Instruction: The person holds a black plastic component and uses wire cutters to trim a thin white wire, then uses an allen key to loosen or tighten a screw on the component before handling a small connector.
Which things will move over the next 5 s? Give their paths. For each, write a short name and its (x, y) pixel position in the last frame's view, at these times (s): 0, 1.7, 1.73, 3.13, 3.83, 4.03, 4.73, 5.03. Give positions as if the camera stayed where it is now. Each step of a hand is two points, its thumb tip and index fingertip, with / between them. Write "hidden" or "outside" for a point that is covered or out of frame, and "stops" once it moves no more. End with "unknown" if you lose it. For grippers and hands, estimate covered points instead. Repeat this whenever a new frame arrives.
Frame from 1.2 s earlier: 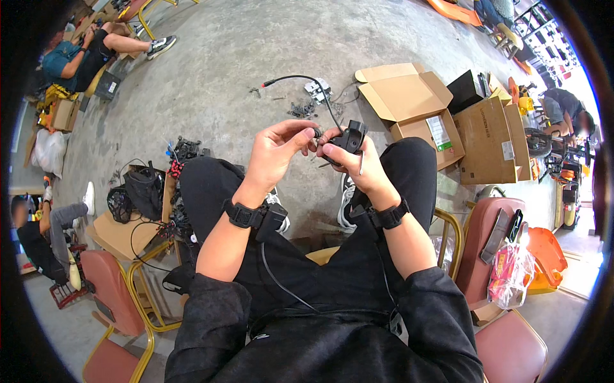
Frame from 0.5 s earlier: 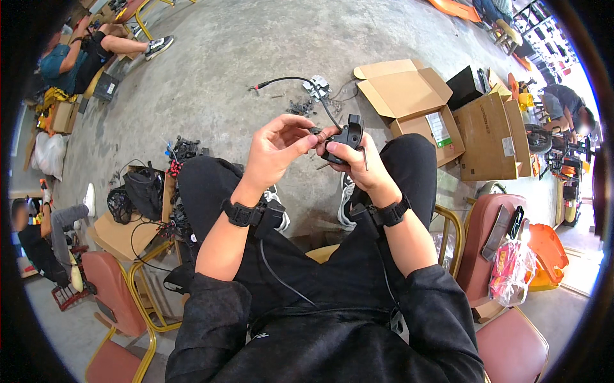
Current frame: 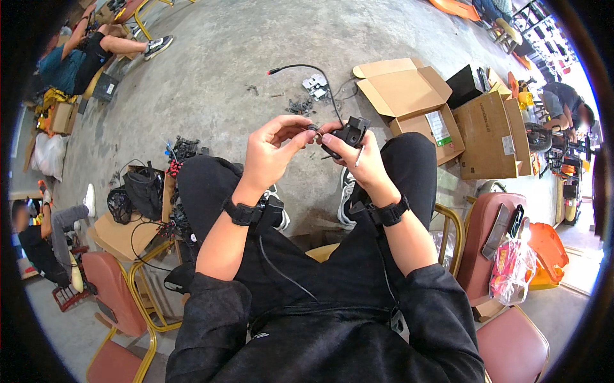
black plastic component with cable: (345, 137) (348, 135) (347, 136) (343, 140) (352, 146) stops
silver allen key: (360, 155) (361, 150) (361, 150) (353, 155) (353, 171) stops
small metal coil spring: (314, 129) (320, 131) (319, 131) (319, 134) (323, 145) (323, 140) stops
left hand: (309, 137)/(308, 123) (318, 144)/(321, 122) (317, 143)/(320, 121) (312, 138)/(325, 126) (311, 151)/(322, 139) (311, 148)/(319, 136) (310, 144)/(320, 134) (306, 140)/(318, 131)
right hand: (325, 138)/(322, 134) (332, 132)/(329, 133) (331, 132)/(328, 133) (324, 139)/(321, 140) (322, 153)/(326, 146) (320, 150)/(325, 141) stops

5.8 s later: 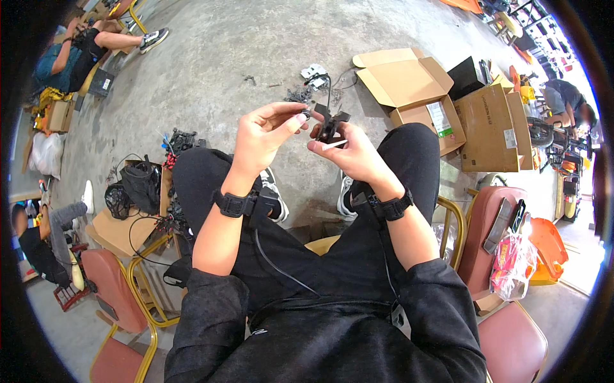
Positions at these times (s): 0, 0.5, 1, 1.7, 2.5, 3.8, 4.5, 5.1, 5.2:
black plastic component with cable: (329, 126) (327, 116) (318, 118) (317, 121) (317, 128) (429, 120) (367, 115) (349, 123) (345, 124)
silver allen key: (335, 145) (345, 148) (344, 150) (350, 152) (354, 161) (405, 132) (388, 144) (371, 150) (367, 150)
small metal coil spring: (306, 115) (315, 108) (305, 109) (305, 112) (306, 117) (308, 151) (344, 108) (338, 126) (334, 128)
left hand: (301, 119)/(305, 109) (308, 119)/(307, 105) (299, 116)/(299, 106) (300, 119)/(304, 108) (296, 121)/(304, 113) (307, 156)/(303, 155) (334, 112)/(335, 105) (335, 130)/(336, 123) (331, 131)/(331, 125)
right hand: (311, 148)/(314, 122) (308, 140)/(321, 121) (315, 128)/(318, 122) (318, 131)/(315, 122) (318, 140)/(317, 129) (424, 117)/(421, 128) (366, 121)/(371, 114) (348, 131)/(355, 116) (344, 133)/(351, 117)

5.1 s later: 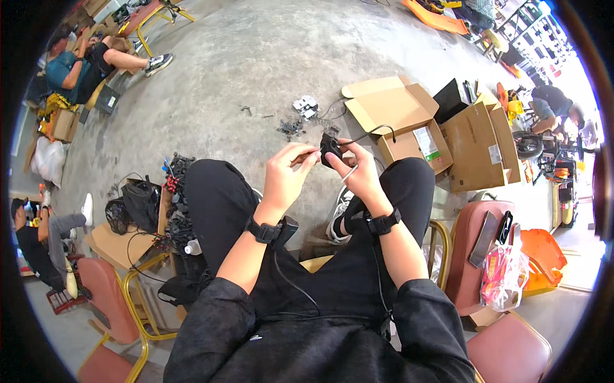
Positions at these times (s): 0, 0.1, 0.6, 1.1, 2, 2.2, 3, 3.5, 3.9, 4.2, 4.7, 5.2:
black plastic component with cable: (330, 149) (326, 150) (315, 150) (315, 152) (328, 161) (377, 153) (402, 123) (399, 119) (390, 133) (380, 136) (343, 166) (323, 165)
silver allen key: (350, 173) (346, 174) (339, 175) (338, 174) (360, 180) (399, 173) (373, 139) (373, 133) (366, 143) (360, 143) (359, 175) (350, 158)
small metal coil spring: (319, 152) (314, 154) (303, 158) (304, 159) hidden hidden (298, 183) (307, 169) (322, 137) (352, 133) (333, 161) (311, 158)
left hand: (315, 156)/(316, 149) (312, 157)/(312, 152) (300, 160)/(301, 158) (300, 158)/(302, 158) (305, 156)/(311, 151) (299, 152)/(300, 151) (300, 186)/(296, 186) (310, 175)/(307, 174) (320, 139)/(319, 138) (341, 132)/(341, 128) (326, 165)/(323, 158) (305, 161)/(303, 158)
right hand: (328, 157)/(335, 143) (325, 159)/(332, 144) (315, 163)/(318, 147) (315, 165)/(319, 148) (327, 168)/(325, 150) (383, 159)/(369, 140) (409, 119)/(397, 127) (406, 117)/(392, 122) (401, 129)/(377, 134) (388, 137)/(367, 130) (352, 172)/(331, 152) (324, 169)/(315, 151)

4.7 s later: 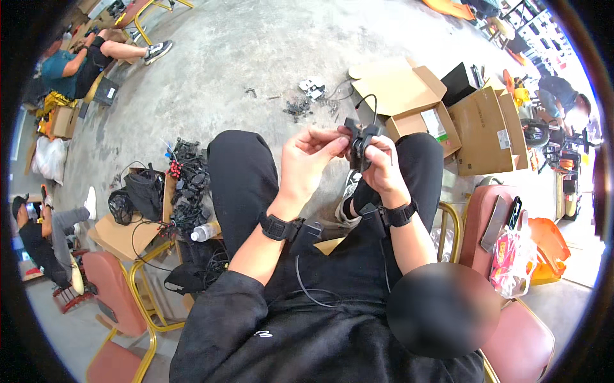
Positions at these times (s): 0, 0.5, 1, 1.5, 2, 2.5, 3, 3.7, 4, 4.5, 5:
black plastic component with cable: (359, 144) (337, 143) (368, 129) (406, 130) (465, 162) hidden hidden hidden hidden (429, 127) (355, 171)
silver allen key: (376, 153) (365, 136) (381, 149) (397, 162) (413, 176) hidden hidden hidden hidden (395, 132) (376, 140)
small metal coil spring: (348, 139) (325, 136) (299, 120) hidden hidden hidden hidden hidden hidden hidden hidden
small metal screw: hidden hidden hidden hidden hidden hidden hidden (330, 117) (332, 115) (379, 112) (342, 171)
left hand: (341, 142)/(338, 135) (318, 138)/(317, 136) (293, 125)/(294, 123) (247, 119)/(249, 115) (316, 123)/(316, 125) (327, 118)/(324, 115) (324, 119)/(323, 118) (328, 120)/(327, 118) (330, 116)/(329, 115) (376, 112)/(377, 108) (334, 174)/(334, 165)
right hand: (369, 149)/(346, 130) (339, 147)/(328, 128) (375, 132)/(352, 120) (419, 132)/(391, 121) (469, 172)/(453, 176) (463, 125)/(460, 124) (464, 125)/(462, 124) (459, 125)/(456, 121) (465, 127)/(459, 124) (442, 129)/(418, 125) (373, 171)/(344, 162)

